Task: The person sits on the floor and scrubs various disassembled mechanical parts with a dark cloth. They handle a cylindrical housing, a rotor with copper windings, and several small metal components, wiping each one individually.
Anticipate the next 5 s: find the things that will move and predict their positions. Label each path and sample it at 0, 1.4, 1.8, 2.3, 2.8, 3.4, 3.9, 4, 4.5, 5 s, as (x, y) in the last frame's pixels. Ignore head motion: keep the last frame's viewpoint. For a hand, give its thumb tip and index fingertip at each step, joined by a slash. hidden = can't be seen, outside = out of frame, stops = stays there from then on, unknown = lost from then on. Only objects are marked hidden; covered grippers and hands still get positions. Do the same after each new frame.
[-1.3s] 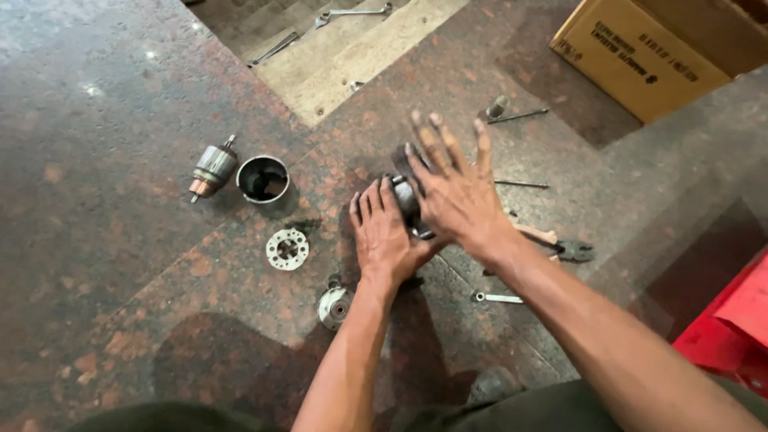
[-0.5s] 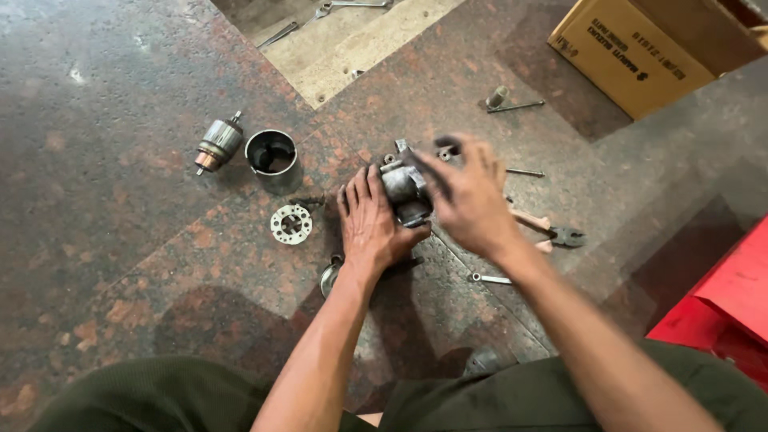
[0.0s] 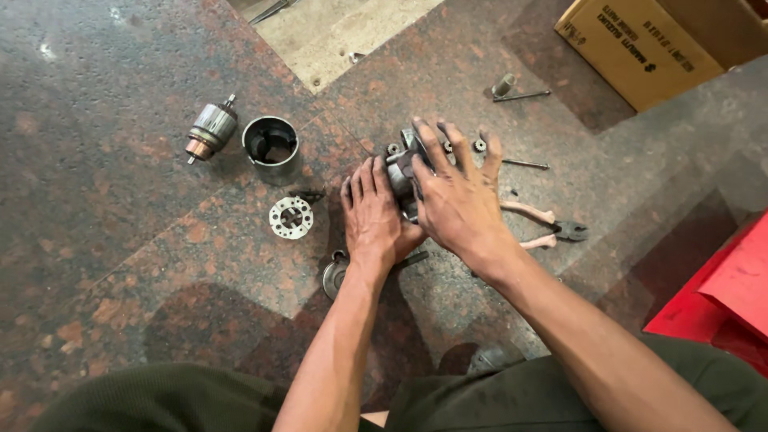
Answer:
grey metal starter motor housing: (403, 182) (406, 186) (408, 190) (405, 191) (414, 195) (417, 201) (418, 194) (418, 194) (420, 191) (425, 196)
dark abrasive cloth: (414, 166) (476, 184) (457, 177) (434, 152) (452, 169) (443, 162) (462, 170) (454, 164) (453, 163) (465, 176)
left hand: (427, 214)/(376, 155) (413, 232)/(373, 153) (412, 248)/(379, 159) (407, 239)/(384, 157) (430, 244)/(372, 156) (430, 243)/(369, 164) (417, 238)/(377, 158) (415, 237)/(383, 157) (424, 241)/(382, 160) (429, 232)/(381, 161)
right hand: (426, 192)/(419, 165) (478, 182)/(474, 170) (455, 178)/(456, 176) (422, 167)/(434, 154) (440, 176)/(449, 165) (428, 176)/(447, 164) (439, 187)/(461, 182) (434, 181)/(458, 177) (429, 173)/(454, 166) (439, 191)/(462, 190)

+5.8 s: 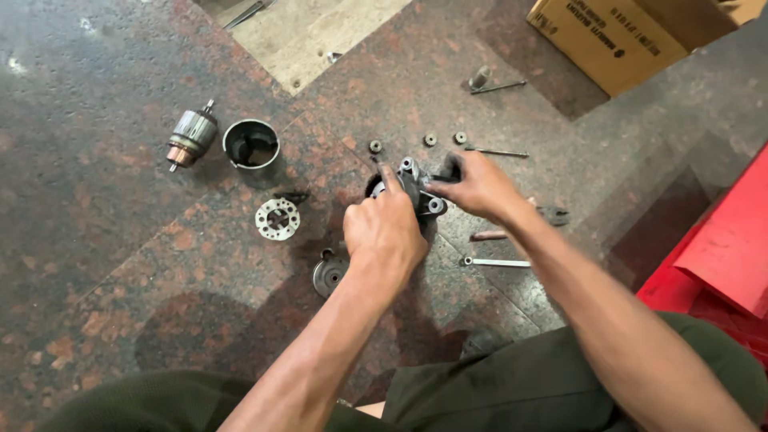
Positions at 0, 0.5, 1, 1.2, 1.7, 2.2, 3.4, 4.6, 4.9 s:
dark abrasive cloth: (446, 170) (437, 164) (442, 172) (434, 168) (441, 174) (470, 172) (459, 190) (443, 195) (449, 193)
left hand: (407, 233)/(374, 162) (410, 241)/(374, 167) (410, 239)/(367, 166) (409, 238)/(368, 164) (409, 236)/(372, 167) (401, 242)/(385, 171) (403, 238)/(373, 162) (435, 230)/(368, 172) (437, 229)/(371, 179)
right hand: (428, 187)/(445, 176) (415, 172)/(435, 156) (421, 186)/(443, 181) (413, 174)/(436, 166) (424, 185)/(445, 175) (450, 163)/(452, 177) (456, 196)/(456, 181) (441, 206)/(440, 177) (446, 207)/(446, 175)

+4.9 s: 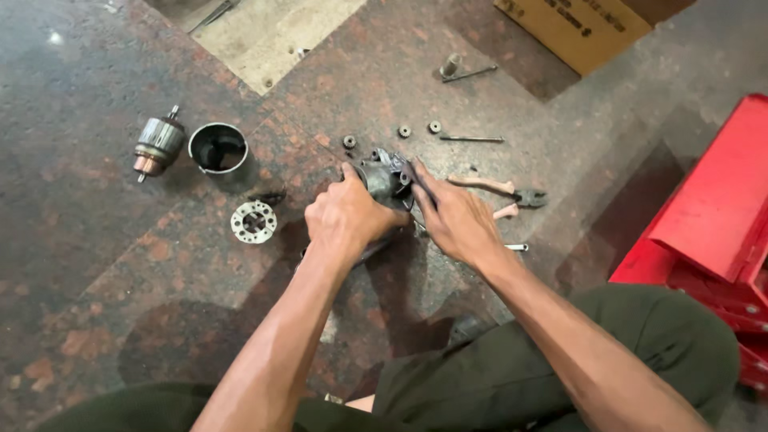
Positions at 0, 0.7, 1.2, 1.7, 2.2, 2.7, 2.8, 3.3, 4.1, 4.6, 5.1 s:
dark abrasive cloth: (419, 182) (430, 191) (418, 183) (407, 168) (393, 180) (386, 175) (384, 170) (382, 169) (381, 170) (386, 169) (429, 165)
left hand: (408, 220)/(341, 173) (408, 219)/(335, 164) (407, 217)/(336, 159) (404, 213)/(342, 155) (383, 203)/(338, 155) (401, 212)/(340, 156) (397, 211)/(341, 157) (404, 212)/(338, 157) (402, 213)/(341, 155) (413, 213)/(342, 162) (410, 214)/(336, 156)
right hand: (416, 197)/(416, 165) (427, 190)/(425, 164) (416, 191)/(416, 163) (406, 174)/(404, 160) (379, 188)/(377, 174) (379, 176)/(378, 166) (382, 170)/(385, 162) (382, 168)/(388, 162) (373, 172)/(379, 167) (374, 169)/(378, 165) (424, 175)/(422, 164)

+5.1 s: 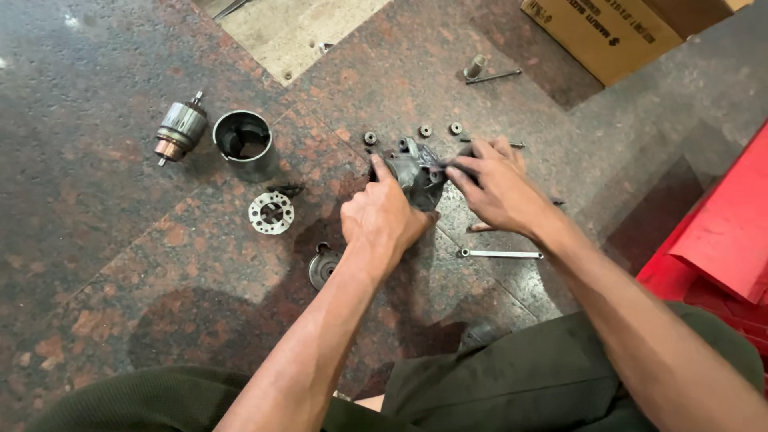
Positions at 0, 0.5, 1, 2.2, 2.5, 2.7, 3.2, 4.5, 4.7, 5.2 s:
dark abrasive cloth: (458, 169) (469, 141) (448, 134) (467, 213) (440, 215) (442, 220) (471, 206) (424, 213) (424, 186) (405, 161)
left hand: (437, 216)/(365, 154) (437, 217)/(367, 156) (440, 217)/(368, 154) (422, 249)/(376, 154) (418, 248)/(376, 156) (418, 246)/(374, 157) (428, 233)/(361, 155) (413, 225)/(355, 156) (417, 233)/(360, 156) (411, 231)/(359, 157)
right hand: (453, 178)/(451, 167) (475, 136)/(465, 141) (429, 149)/(445, 138) (456, 213)/(460, 197) (441, 231)/(428, 209) (447, 229)/(432, 208) (463, 214)/(455, 195) (430, 236)/(416, 200) (427, 205)/(419, 170) (406, 177)/(405, 148)

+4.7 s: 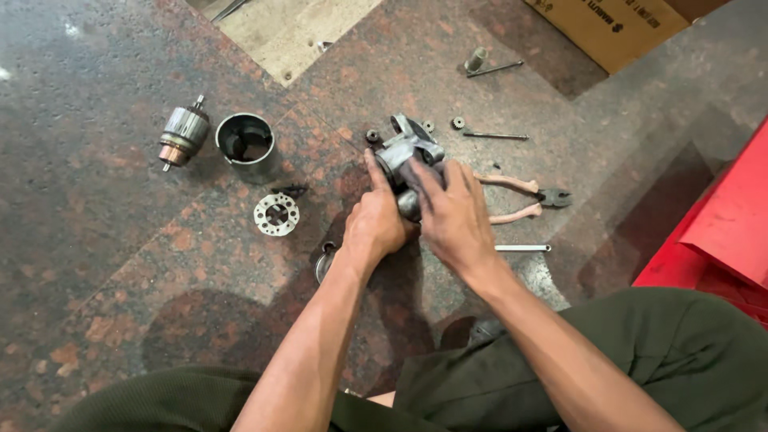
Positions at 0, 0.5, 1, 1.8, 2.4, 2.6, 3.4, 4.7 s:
grey metal starter motor housing: (406, 166) (396, 168) (403, 157) (394, 166) (393, 165) (395, 159) (390, 176) (404, 177)
dark abrasive cloth: (419, 178) (399, 154) (391, 164) (399, 140) (392, 134) (386, 154) (389, 152) (401, 144)
left hand: (414, 224)/(355, 151) (409, 223)/(354, 153) (406, 203)/(353, 142) (412, 223)/(356, 148) (413, 221)/(358, 145) (411, 210)/(357, 141) (405, 230)/(353, 149) (340, 343)/(333, 313)
right hand: (423, 196)/(413, 162) (400, 170)/(399, 142) (399, 178)/(395, 147) (397, 155)/(395, 124) (397, 149)/(397, 120) (399, 181)/(397, 151) (392, 163)/(390, 136) (405, 161)/(402, 132)

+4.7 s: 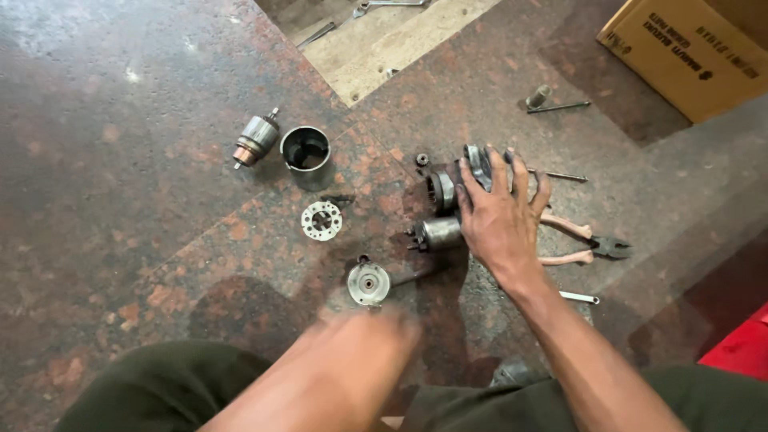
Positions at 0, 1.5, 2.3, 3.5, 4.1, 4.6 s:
grey metal starter motor housing: (454, 206) (454, 206) (453, 207) (470, 203) (472, 201) (461, 206)
dark abrasive cloth: (457, 175) (464, 175) (454, 184) (466, 177) (538, 182) (500, 201)
left hand: (370, 354)/(368, 324) (221, 307)/(141, 250) (453, 272)/(423, 194) (484, 240)/(448, 204) (449, 174)/(438, 216) (462, 179)/(412, 208)
right hand: (459, 192)/(461, 164) (462, 197)/(470, 167) (458, 205)/(457, 174) (457, 190)/(470, 168) (556, 156)/(531, 162) (498, 199)/(505, 196)

